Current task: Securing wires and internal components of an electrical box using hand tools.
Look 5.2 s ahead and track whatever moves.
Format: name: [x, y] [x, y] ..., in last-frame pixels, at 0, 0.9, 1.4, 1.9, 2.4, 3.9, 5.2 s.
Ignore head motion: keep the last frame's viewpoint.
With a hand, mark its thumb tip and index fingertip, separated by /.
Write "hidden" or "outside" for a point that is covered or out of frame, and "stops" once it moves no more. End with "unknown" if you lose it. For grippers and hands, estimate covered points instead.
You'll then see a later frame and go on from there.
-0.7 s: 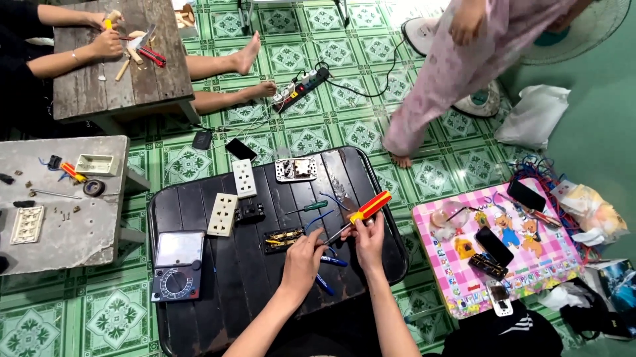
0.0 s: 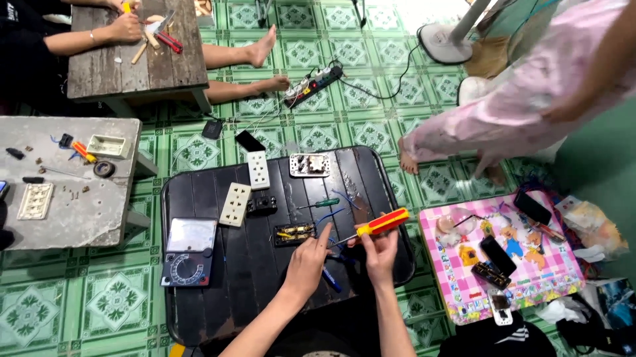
yellow and red screwdriver: [370, 227] [367, 237] [324, 233] [313, 234] [301, 233] [285, 229] [283, 240]
left hand: [325, 251]/[329, 223] [295, 257]/[284, 242] [283, 241]/[279, 228] [282, 241]/[278, 229] stops
right hand: [362, 234]/[380, 214] [354, 243]/[372, 224] [311, 240]/[326, 219] [304, 243]/[315, 223] [291, 241]/[295, 224] [288, 230]/[277, 232] [286, 242]/[277, 234]

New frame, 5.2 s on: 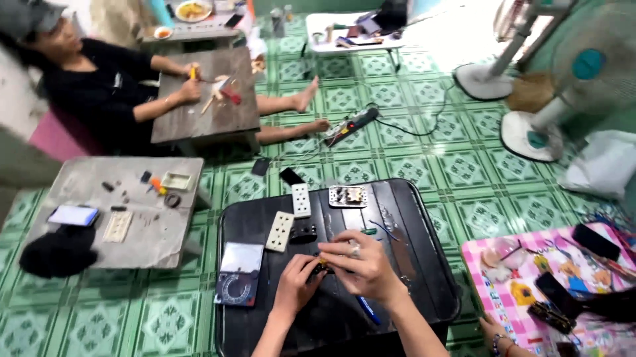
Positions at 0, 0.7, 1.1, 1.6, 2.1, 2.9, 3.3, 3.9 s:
yellow and red screwdriver: [325, 259] [328, 253] [331, 255] [331, 256] [338, 252] [413, 251] [396, 257] [382, 260]
right hand: [328, 261]/[320, 253] [325, 262]/[319, 249] [332, 261]/[325, 249] [331, 267]/[324, 257] [332, 265]/[334, 253] [448, 254]/[457, 254] [430, 261]/[438, 263] [406, 255]/[416, 248]

